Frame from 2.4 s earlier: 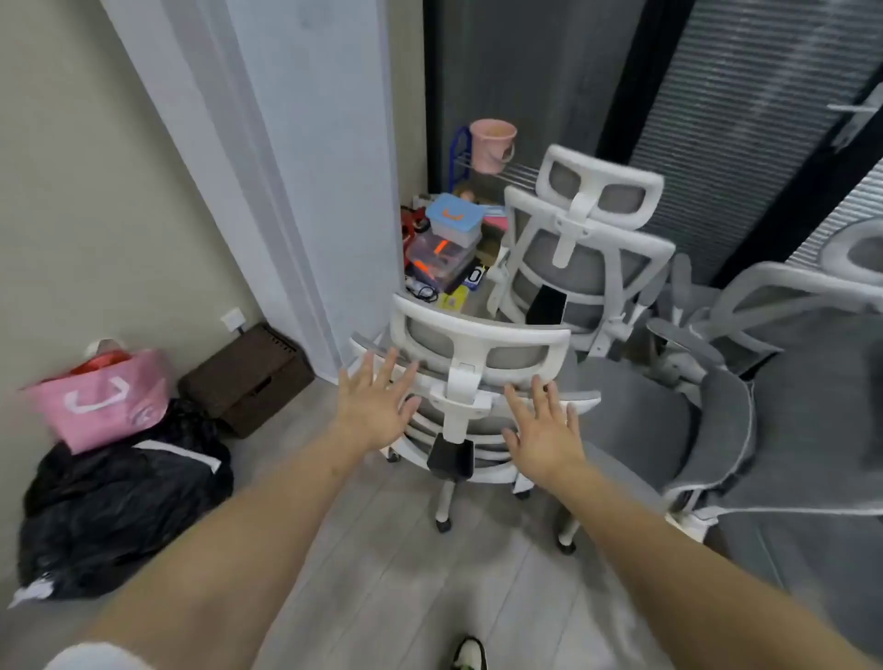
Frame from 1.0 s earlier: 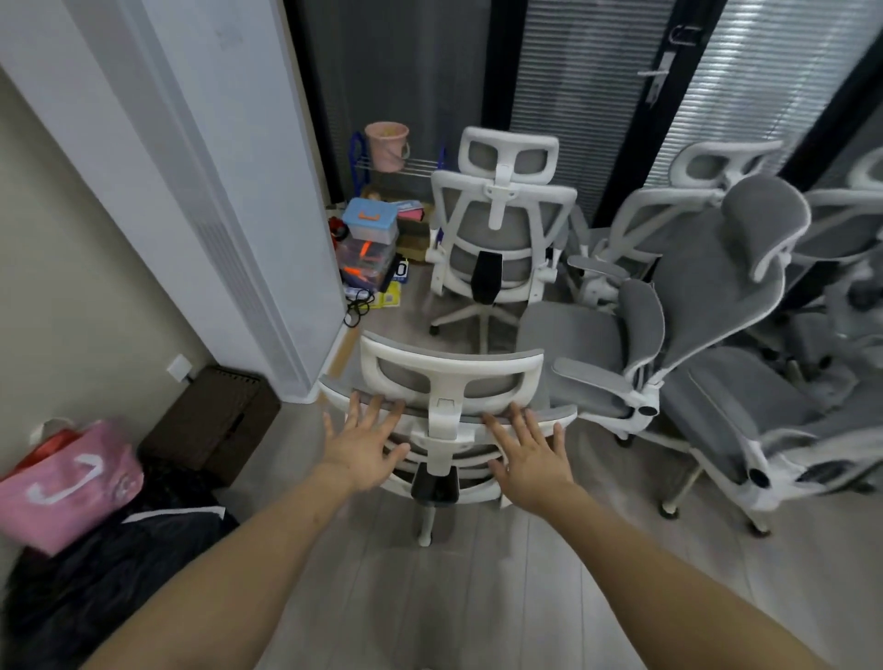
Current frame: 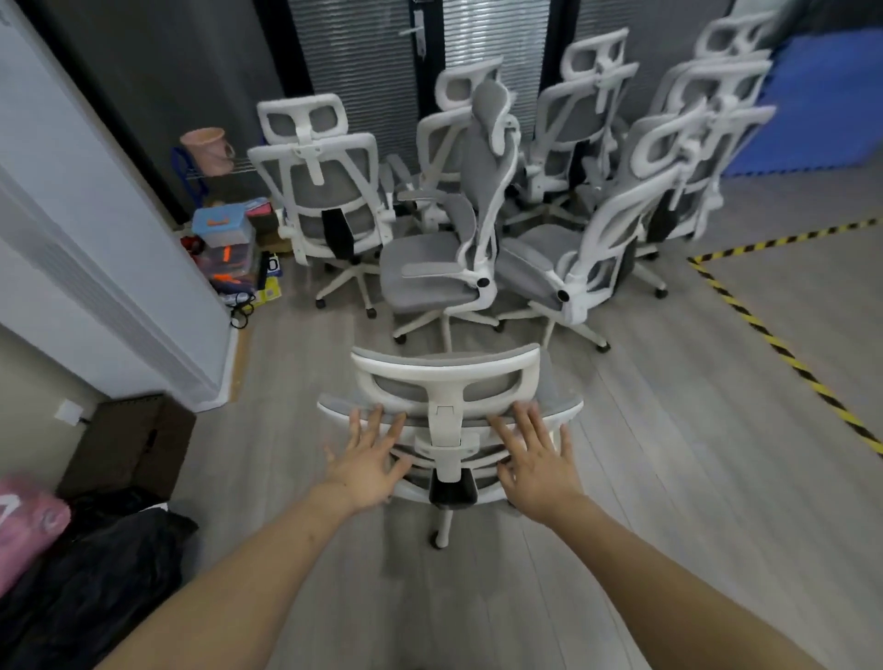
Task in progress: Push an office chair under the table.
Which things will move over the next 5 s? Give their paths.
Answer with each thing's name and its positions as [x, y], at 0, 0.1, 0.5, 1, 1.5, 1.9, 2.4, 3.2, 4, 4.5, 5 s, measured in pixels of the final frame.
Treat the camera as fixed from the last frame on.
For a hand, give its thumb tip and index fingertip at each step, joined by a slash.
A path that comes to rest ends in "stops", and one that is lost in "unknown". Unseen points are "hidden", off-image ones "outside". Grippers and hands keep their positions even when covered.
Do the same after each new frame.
white office chair with grey mesh: [448, 435] [477, 450] [621, 558] outside outside outside hidden hidden hidden hidden hidden
left hand: [409, 456]/[401, 414] [434, 470]/[429, 423] [558, 542]/[567, 488] outside/[858, 655] outside outside outside unknown
right hand: [502, 460]/[497, 411] [532, 485]/[528, 432] [667, 634]/[695, 573] outside outside outside unknown

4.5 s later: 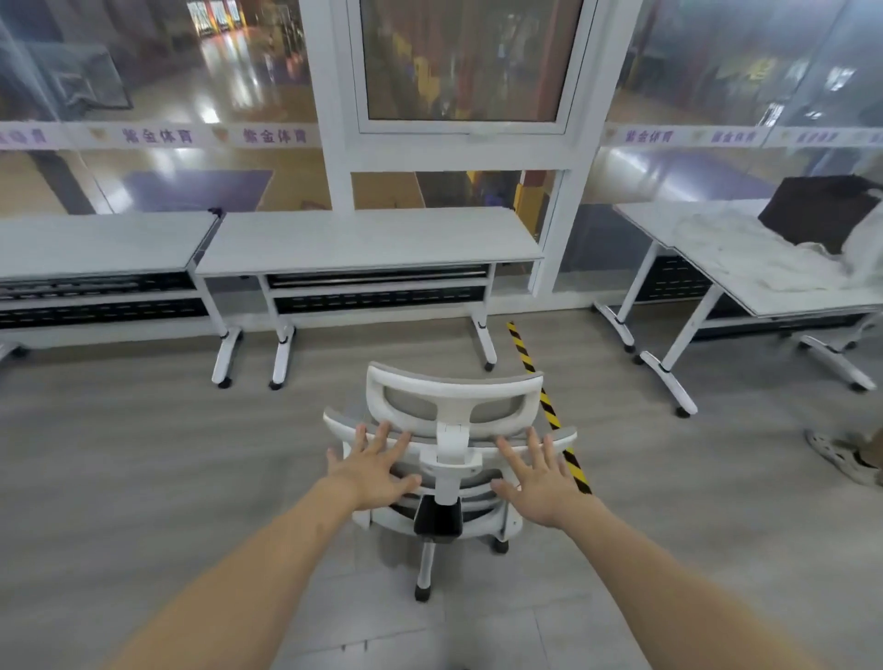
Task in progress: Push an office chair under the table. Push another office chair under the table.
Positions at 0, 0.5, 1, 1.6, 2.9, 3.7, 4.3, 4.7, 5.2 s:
white office chair with grey mesh: [450, 456] [462, 327] [464, 282] [467, 303] hidden hidden hidden hidden hidden
left hand: [419, 476]/[409, 430] [436, 348]/[431, 322] [444, 307]/[442, 281] [518, 419]/[514, 415] unknown
right hand: [494, 477]/[499, 434] [493, 359]/[501, 329] [501, 325]/[504, 292] [574, 461]/[583, 460] unknown

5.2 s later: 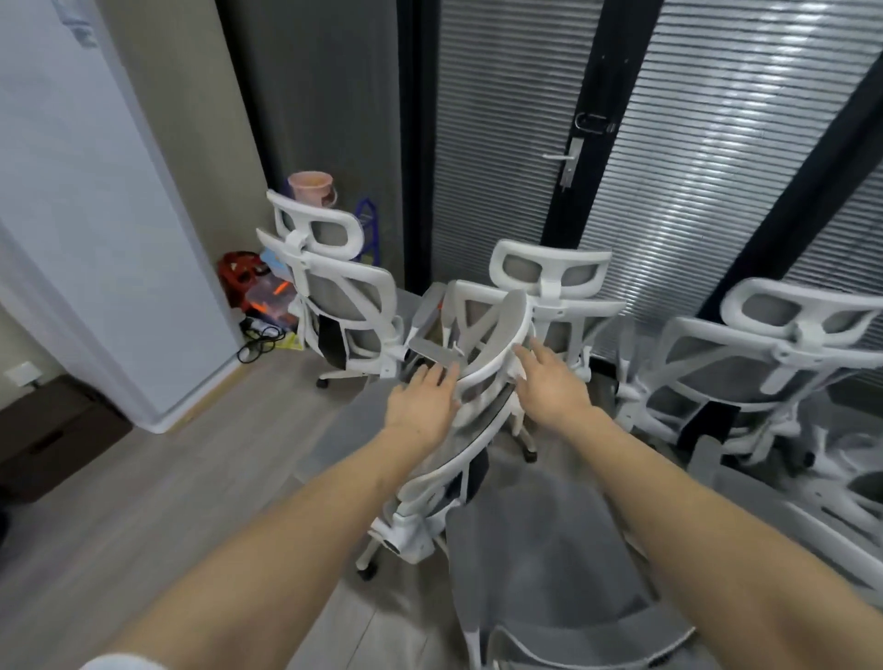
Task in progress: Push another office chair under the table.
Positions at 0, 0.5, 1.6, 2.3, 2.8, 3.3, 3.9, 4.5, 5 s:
white office chair with grey mesh: [441, 435] [448, 432] [332, 447] [288, 459] [209, 517] outside outside outside hidden
left hand: [454, 398]/[451, 361] [455, 372]/[454, 363] [232, 469]/[208, 428] [162, 494]/[151, 460] [75, 585]/[49, 557] outside outside unknown
right hand: [518, 375]/[518, 346] [493, 367]/[490, 331] [341, 457]/[334, 413] [253, 452]/[254, 420] [182, 509]/[177, 476] outside/[8, 646] outside unknown

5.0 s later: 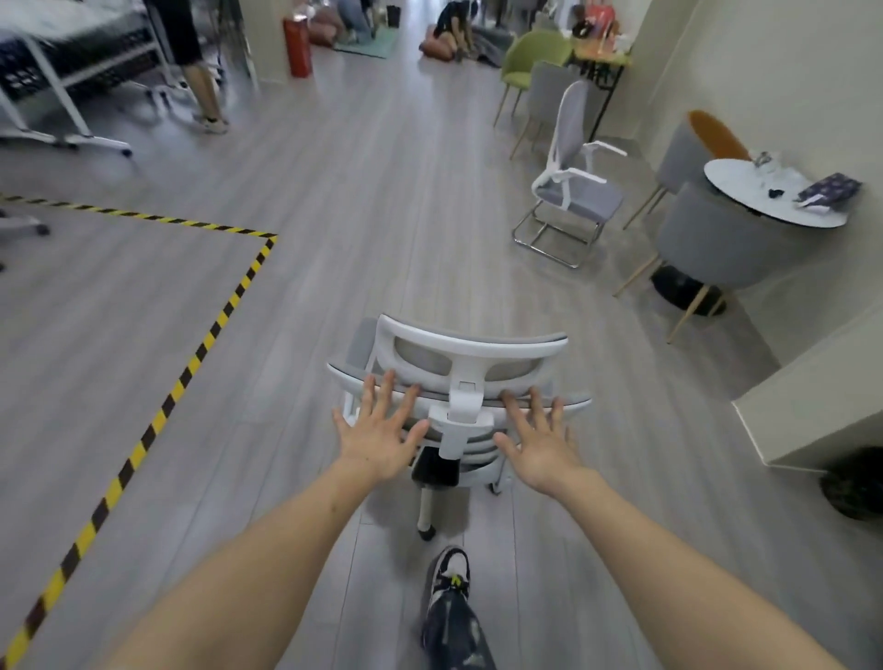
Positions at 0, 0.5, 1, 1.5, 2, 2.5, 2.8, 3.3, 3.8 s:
white office chair with grey mesh: [455, 412] [312, 308] [137, 264] outside outside outside outside outside outside
left hand: [425, 419]/[415, 384] [280, 318]/[264, 299] [116, 281]/[89, 267] outside outside outside outside outside outside
right hand: [498, 433]/[508, 393] [347, 312]/[346, 285] [180, 254]/[174, 235] outside outside outside outside outside outside

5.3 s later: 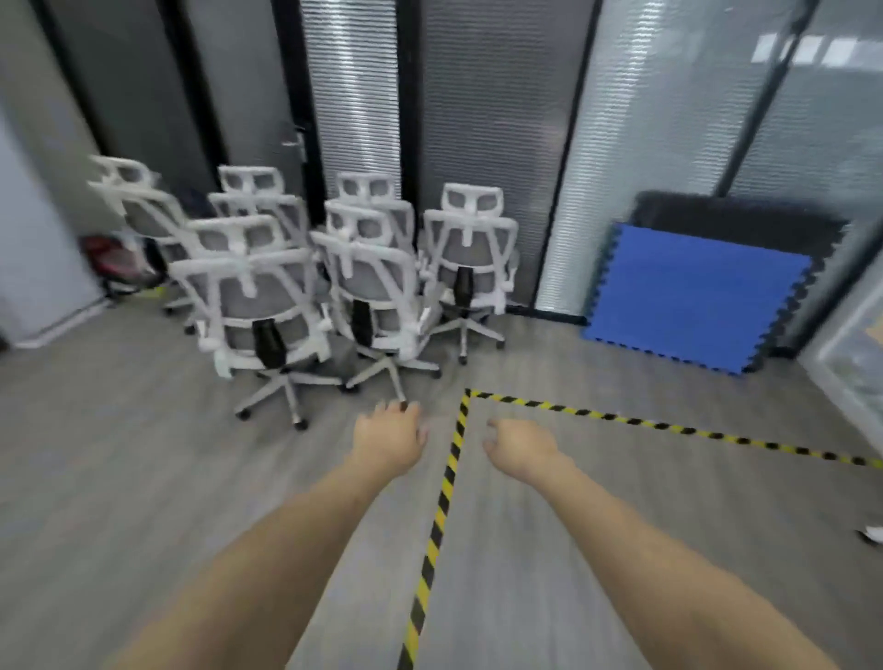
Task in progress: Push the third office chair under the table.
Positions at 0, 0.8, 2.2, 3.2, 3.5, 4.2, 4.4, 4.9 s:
white office chair with grey mesh: [255, 304] [255, 304] [255, 291] [219, 336] [215, 357] [243, 428] [274, 442] [381, 487]
left hand: [425, 427]/[411, 411] [181, 286]/[174, 291] [212, 264]/[209, 253] [132, 303]/[144, 290] [118, 323]/[133, 308] [111, 397]/[141, 371] [141, 403]/[175, 378] [267, 412]/[305, 394]
right hand: [485, 435]/[491, 427] [235, 280]/[241, 278] [244, 262]/[252, 250] [173, 310]/[196, 292] [162, 329]/[189, 310] [154, 404]/[192, 386] [175, 418]/[217, 405] [275, 443]/[319, 444]

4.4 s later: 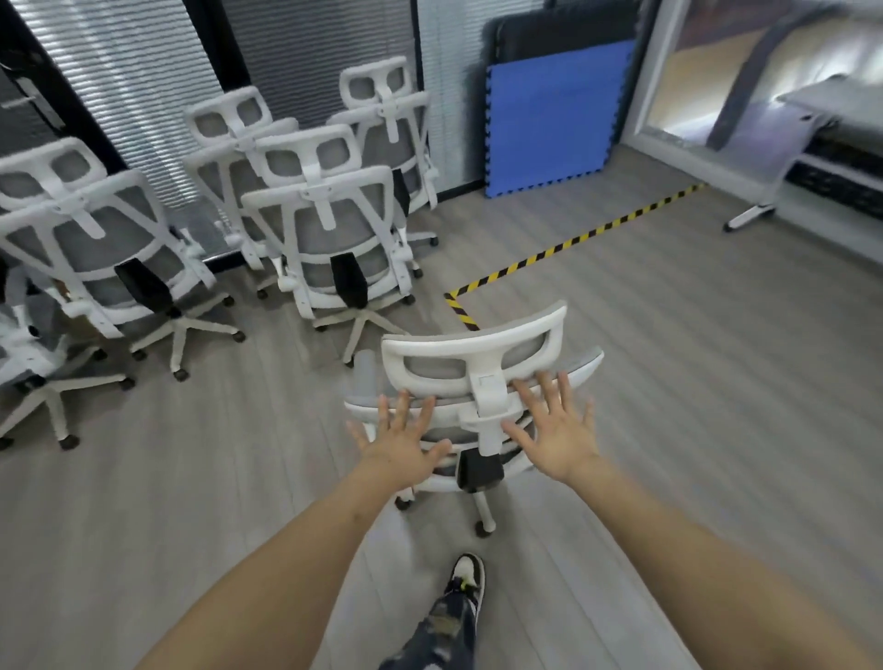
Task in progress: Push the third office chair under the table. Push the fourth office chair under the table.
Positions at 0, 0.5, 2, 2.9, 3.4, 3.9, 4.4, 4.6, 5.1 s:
white office chair with grey mesh: [479, 407] [600, 360] outside outside outside outside outside outside hidden
left hand: [451, 438]/[432, 395] [572, 348]/[566, 315] outside outside outside outside [806, 141]/[783, 142] [706, 155]/[683, 158] [542, 175]/[525, 182]
right hand: [507, 419]/[520, 379] [631, 358]/[657, 332] outside outside outside outside [845, 137]/[834, 139] [741, 143]/[726, 146] [569, 152]/[558, 156]

